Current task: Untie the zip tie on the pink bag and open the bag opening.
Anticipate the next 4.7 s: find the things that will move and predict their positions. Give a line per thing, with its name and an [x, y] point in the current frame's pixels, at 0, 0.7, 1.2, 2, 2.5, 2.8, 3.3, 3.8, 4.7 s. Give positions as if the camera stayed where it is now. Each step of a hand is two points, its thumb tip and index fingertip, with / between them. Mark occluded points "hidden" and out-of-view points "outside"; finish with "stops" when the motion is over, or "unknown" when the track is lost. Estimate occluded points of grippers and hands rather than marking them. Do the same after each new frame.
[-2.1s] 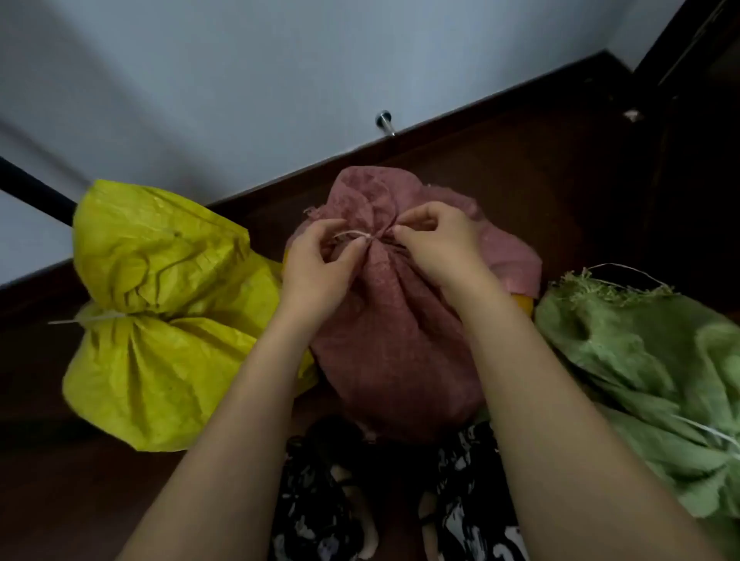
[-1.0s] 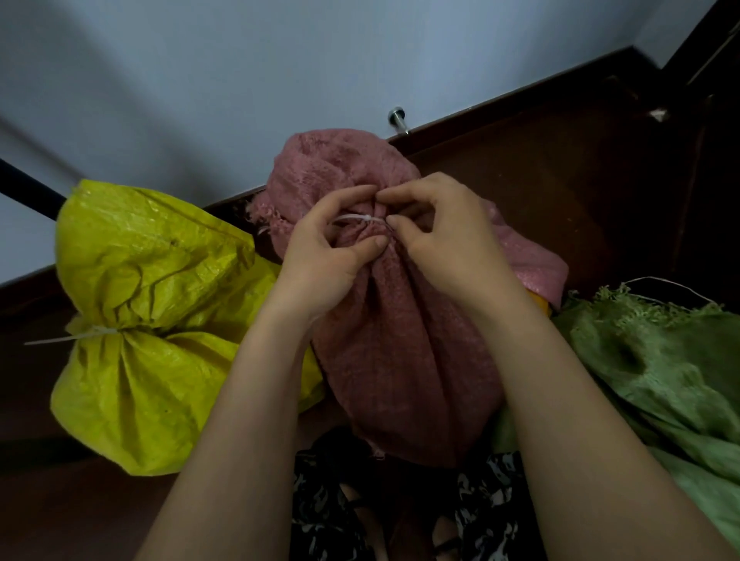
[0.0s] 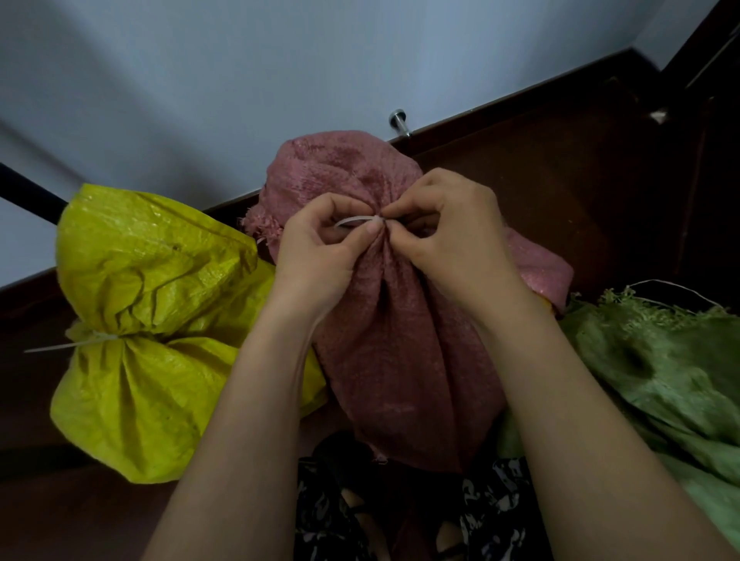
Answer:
pink woven bag: [399, 303] [400, 296] [399, 294] [395, 289] [392, 285] [392, 285] [390, 281] stops
white zip tie: [370, 219] [366, 209] [372, 207] [370, 201] [371, 200] [368, 196] stops
left hand: [379, 225]/[374, 218] [375, 213]/[374, 207] [371, 213]/[375, 205] [370, 209]/[366, 202] [374, 207]/[371, 197] [371, 206]/[367, 196] [366, 199]/[362, 189] stops
right hand: [388, 218]/[382, 208] [385, 212]/[384, 207] [382, 209]/[385, 201] [391, 195]/[384, 194] [383, 194]/[380, 188] [385, 190]/[380, 190] [387, 183]/[388, 182] [384, 183]/[379, 186] [386, 176]/[381, 181]

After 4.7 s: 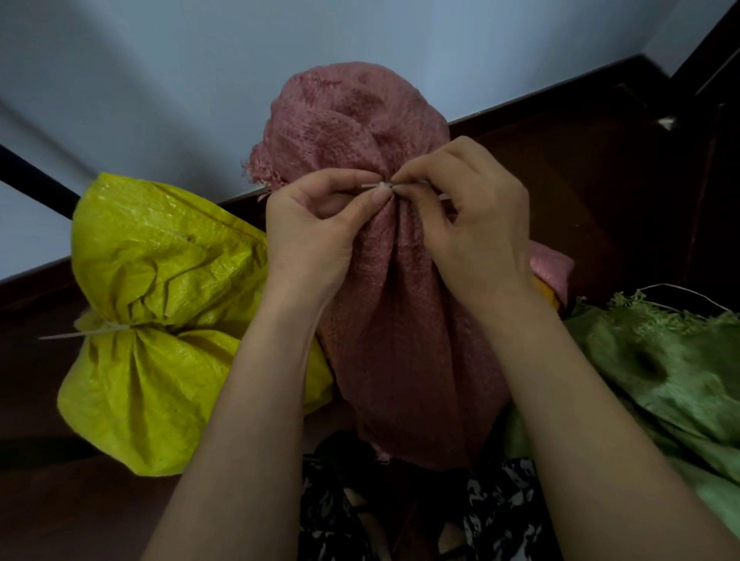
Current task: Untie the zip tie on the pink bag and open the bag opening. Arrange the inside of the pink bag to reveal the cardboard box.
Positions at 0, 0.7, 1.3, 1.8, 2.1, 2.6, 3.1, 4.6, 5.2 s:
pink woven bag: [399, 278] [402, 288] [404, 322] [404, 322] [404, 322] [404, 322] [404, 322] [374, 250] [417, 272]
white zip tie: [386, 185] [456, 175] [313, 190] outside hidden hidden hidden hidden hidden
left hand: [386, 194]/[380, 181] [366, 177]/[368, 172] [291, 145]/[288, 144] unknown
right hand: [406, 171]/[399, 176] [453, 162]/[469, 146] [417, 196]/[398, 180] outside unknown

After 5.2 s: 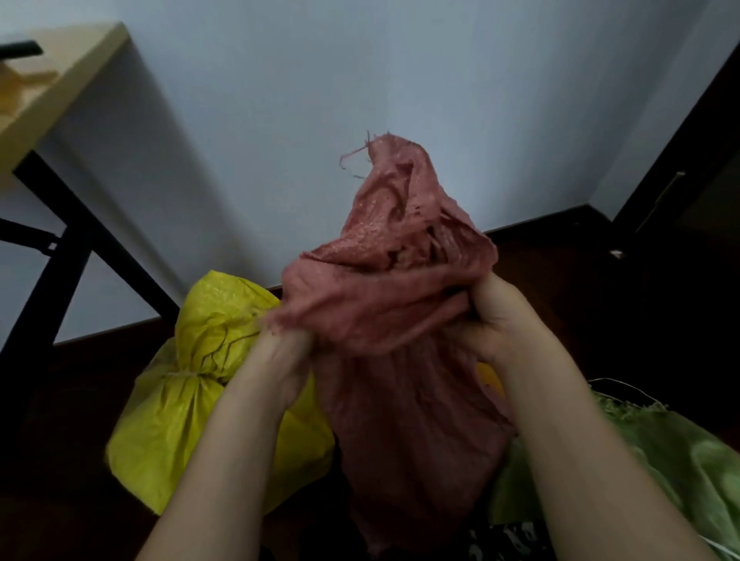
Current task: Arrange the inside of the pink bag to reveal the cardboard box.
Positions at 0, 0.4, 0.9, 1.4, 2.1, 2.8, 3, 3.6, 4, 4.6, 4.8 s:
pink woven bag: [405, 347] [413, 354] [394, 363] [404, 364] [400, 373] [405, 368] [417, 375] [427, 376] [425, 385] [425, 401] [424, 405]
left hand: [331, 297]/[343, 295] [367, 284]/[356, 274] [275, 325]/[288, 293] [399, 347]/[347, 256] [313, 281]/[336, 273] [323, 261]/[343, 268] [361, 305]/[348, 308] [326, 276]/[341, 277] [343, 291]/[344, 300] [379, 267]/[390, 273] [415, 274]/[409, 270]
right hand: [432, 260]/[419, 256] [437, 227]/[411, 221] [465, 278]/[463, 246] [453, 249]/[423, 233] [445, 238]/[459, 226] [469, 253]/[456, 271] [466, 247]/[460, 269] [472, 292]/[495, 274] [526, 252]/[520, 282] [432, 302]/[436, 253] [407, 305]/[416, 301]

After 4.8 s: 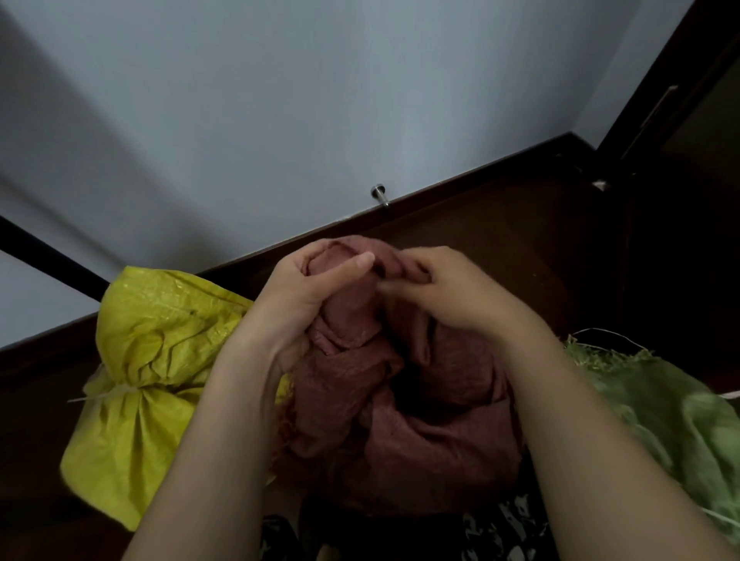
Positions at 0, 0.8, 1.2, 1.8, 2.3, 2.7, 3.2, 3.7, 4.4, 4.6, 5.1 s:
pink woven bag: [402, 387] [419, 368] [414, 378] [422, 385] [420, 374] [415, 370] [406, 346] [423, 353] [396, 354] [397, 357] [407, 353]
left hand: [372, 255]/[368, 245] [344, 278]/[374, 272] [353, 285]/[382, 286] [373, 308]/[370, 307] [357, 259]/[388, 261] [364, 321]/[356, 314] [330, 256]/[349, 248] [376, 243]/[397, 279] [297, 251]/[337, 245] [310, 261]/[330, 237] [329, 333]/[344, 319]
right hand: [370, 287]/[382, 279] [474, 217]/[492, 221] [389, 311]/[388, 256] [487, 241]/[474, 249] [366, 300]/[366, 242] [457, 215]/[460, 255] [388, 252]/[417, 228] [405, 264]/[404, 245] [437, 299]/[427, 299] [442, 275]/[436, 305] [476, 306]/[467, 292]

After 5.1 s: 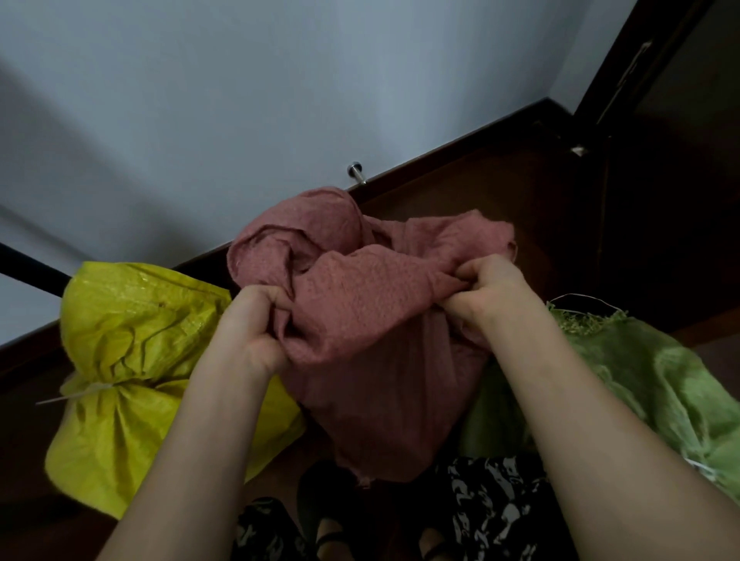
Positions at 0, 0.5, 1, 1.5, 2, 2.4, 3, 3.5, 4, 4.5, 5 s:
pink woven bag: [382, 330] [395, 312] [385, 314] [390, 327] [386, 327] [386, 337] [398, 322] [405, 331] [418, 324] [412, 324] [412, 338]
left hand: [299, 315]/[313, 300] [361, 285]/[349, 318] [275, 289]/[305, 269] [343, 256]/[322, 232] [385, 262]/[392, 263] [368, 261]/[374, 251] [347, 237]/[355, 234] [385, 197]/[394, 211] [375, 240]/[374, 229] [357, 217]/[382, 207] [359, 210]/[360, 190]
right hand: [450, 279]/[440, 265] [499, 214]/[447, 204] [470, 204]/[448, 203] [455, 212]/[448, 226] [445, 234]/[445, 239] [369, 284]/[382, 231] [468, 215]/[460, 204] [397, 271]/[395, 228] [492, 189]/[486, 218] [407, 265]/[418, 194] [418, 238]/[449, 260]

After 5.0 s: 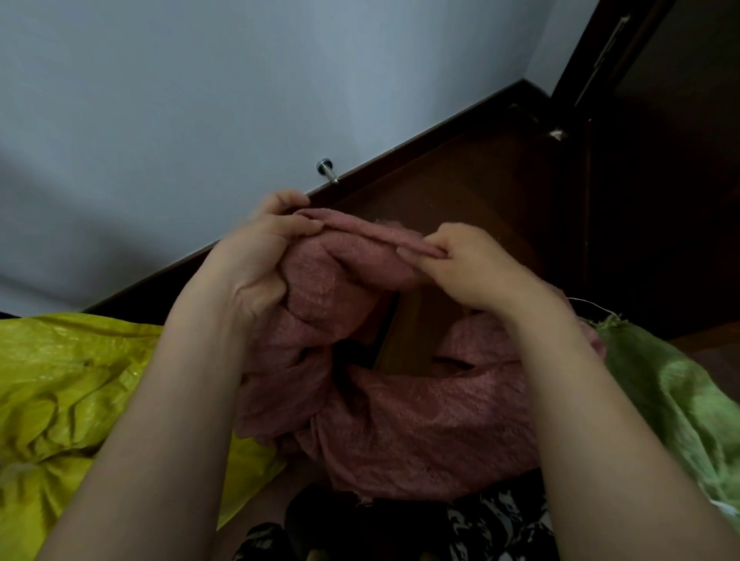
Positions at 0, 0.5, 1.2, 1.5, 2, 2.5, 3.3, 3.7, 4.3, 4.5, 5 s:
pink woven bag: [393, 376] [402, 365] [401, 366] [397, 368] [401, 367] [394, 368] [400, 368] [388, 358] [372, 342] [374, 358] [372, 360]
left hand: [323, 229]/[321, 207] [347, 260]/[353, 266] [338, 234]/[353, 231] [336, 293]/[329, 252] [312, 245]/[326, 245] [337, 235]/[347, 259] [373, 275]/[355, 239] [281, 248]/[290, 246] [229, 257]/[247, 251] [251, 241]/[252, 264] [294, 392]/[301, 377]
right hand: [393, 257]/[431, 280] [481, 215]/[467, 219] [401, 252]/[379, 224] [437, 223]/[424, 230] [479, 235]/[468, 222] [382, 235]/[393, 183] [413, 213]/[416, 245] [415, 311]/[458, 216] [499, 283]/[513, 272] [488, 279]/[543, 279] [496, 323]/[491, 310]

